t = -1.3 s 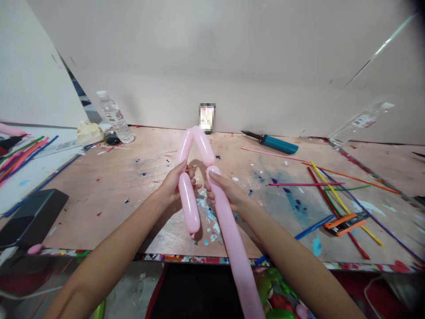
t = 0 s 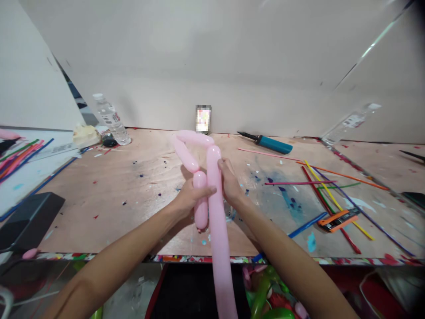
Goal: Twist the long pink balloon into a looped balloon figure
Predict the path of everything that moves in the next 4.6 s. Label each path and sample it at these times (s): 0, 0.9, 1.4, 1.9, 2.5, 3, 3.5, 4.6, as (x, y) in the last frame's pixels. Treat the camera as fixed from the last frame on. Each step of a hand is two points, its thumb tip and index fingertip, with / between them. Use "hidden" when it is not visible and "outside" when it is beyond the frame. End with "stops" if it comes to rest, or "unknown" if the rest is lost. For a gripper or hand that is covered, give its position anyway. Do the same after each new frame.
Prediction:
long pink balloon: (212, 168) (185, 163) (190, 157) (198, 152) (203, 146) (196, 143) (194, 131) (171, 148)
left hand: (216, 188)/(214, 181) (179, 155)/(188, 156) (181, 155)/(197, 150) (188, 157)/(207, 142) (197, 150)/(212, 128) (195, 138)/(201, 133) (197, 130)/(200, 129) (166, 146)/(171, 129)
right hand: (216, 161)/(214, 163) (190, 197)/(185, 197) (195, 196)/(192, 201) (203, 188)/(203, 198) (215, 174)/(203, 198) (217, 177)/(208, 194) (206, 176)/(205, 179) (194, 196)/(197, 200)

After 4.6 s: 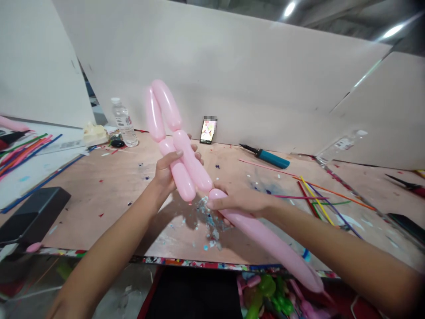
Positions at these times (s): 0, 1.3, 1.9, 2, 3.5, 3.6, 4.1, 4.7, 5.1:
long pink balloon: (187, 155) (190, 163) (190, 165) (191, 166) (191, 170) (191, 169) (192, 170) (195, 171) (198, 175)
left hand: (185, 153)/(188, 138) (189, 159)/(193, 155) (187, 159)/(192, 156) (188, 161)/(194, 157) (188, 165)/(195, 160) (188, 165)/(195, 160) (190, 166)/(196, 161) (193, 169)/(200, 164) (196, 173)/(205, 168)
right hand: (206, 200)/(205, 204) (210, 190)/(206, 193) (211, 193)/(203, 204) (210, 199)/(203, 211) (206, 197)/(200, 210) (207, 198)/(198, 214) (208, 203)/(204, 217) (207, 211)/(206, 214) (203, 220)/(211, 219)

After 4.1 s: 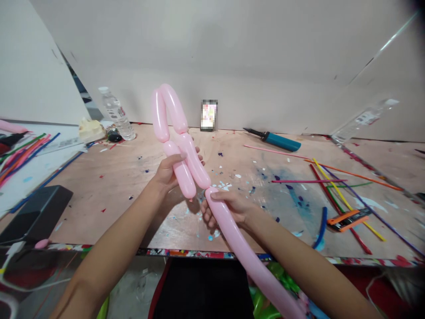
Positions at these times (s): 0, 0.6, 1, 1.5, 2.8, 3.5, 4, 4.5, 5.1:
long pink balloon: (191, 159) (193, 160) (197, 164) (198, 163) (209, 156) (200, 152) (176, 138) (190, 120) (159, 127)
left hand: (187, 155)/(195, 149) (190, 159)/(199, 153) (194, 163)/(204, 157) (196, 163)/(205, 153) (216, 189)/(219, 184) (208, 179)/(213, 173) (185, 156)/(195, 147) (203, 140)/(209, 135) (188, 142)/(186, 136)
right hand: (210, 194)/(206, 208) (209, 202)/(208, 205) (206, 212)/(214, 210) (207, 195)/(209, 204) (230, 137)/(217, 154) (214, 141)/(205, 155) (202, 170)/(198, 172) (208, 186)/(213, 191) (218, 171)/(221, 178)

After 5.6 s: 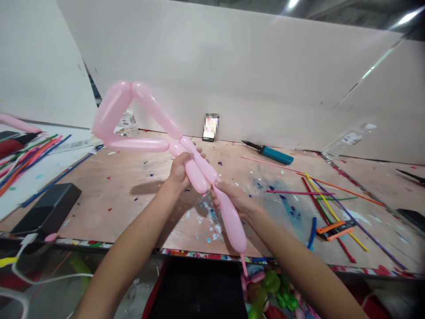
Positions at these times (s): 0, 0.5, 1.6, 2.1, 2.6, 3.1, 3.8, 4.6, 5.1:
long pink balloon: (178, 142) (166, 143) (187, 146) (187, 151) (189, 152) (189, 152) (188, 151) (186, 150) (182, 150)
left hand: (196, 155)/(196, 147) (190, 153)/(189, 150) (198, 163)/(203, 157) (196, 165)/(201, 161) (198, 167)/(201, 161) (198, 169)/(202, 163) (196, 168)/(201, 163) (194, 166)/(200, 162) (193, 165)/(197, 158)
right hand: (213, 182)/(211, 192) (219, 176)/(216, 179) unknown

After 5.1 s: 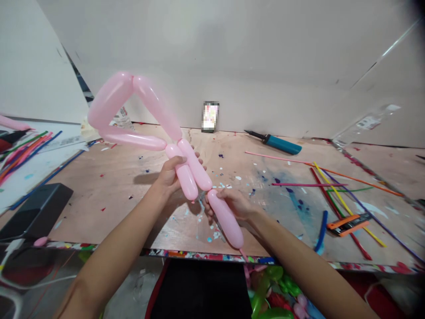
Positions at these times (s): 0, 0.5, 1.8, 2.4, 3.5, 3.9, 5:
long pink balloon: (175, 143) (176, 143) (209, 151) (206, 153) (187, 141) (183, 112) (183, 110)
left hand: (188, 159)/(194, 152) (188, 160)/(195, 153) (213, 187)/(221, 173) (212, 184)/(215, 177) (189, 159)/(192, 156) (187, 129)/(195, 126) (189, 131)/(197, 129)
right hand: (214, 196)/(206, 204) (212, 198)/(204, 197) (215, 160)/(215, 163) (206, 152)/(204, 156) (195, 137)/(194, 141) (214, 129)/(219, 127) (213, 124)/(215, 126)

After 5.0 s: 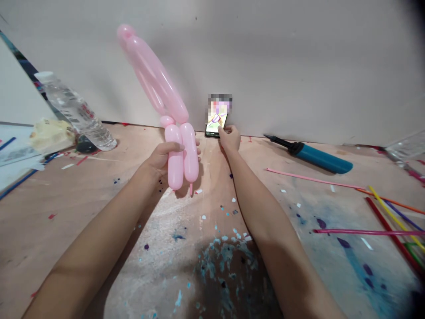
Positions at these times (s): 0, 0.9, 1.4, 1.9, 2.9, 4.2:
long pink balloon: (172, 113) (170, 112) (113, 113) (5, 185) (122, 212) (133, 226)
left hand: (183, 148)/(196, 142) (181, 147)/(195, 141) (171, 151)/(183, 134) (148, 224)/(163, 183) (161, 248)/(178, 208) (166, 260)/(183, 219)
right hand: (220, 126)/(223, 129) (223, 126)/(227, 128) (204, 237)/(187, 228) outside/(211, 307) (218, 298)/(218, 296) outside/(211, 301)

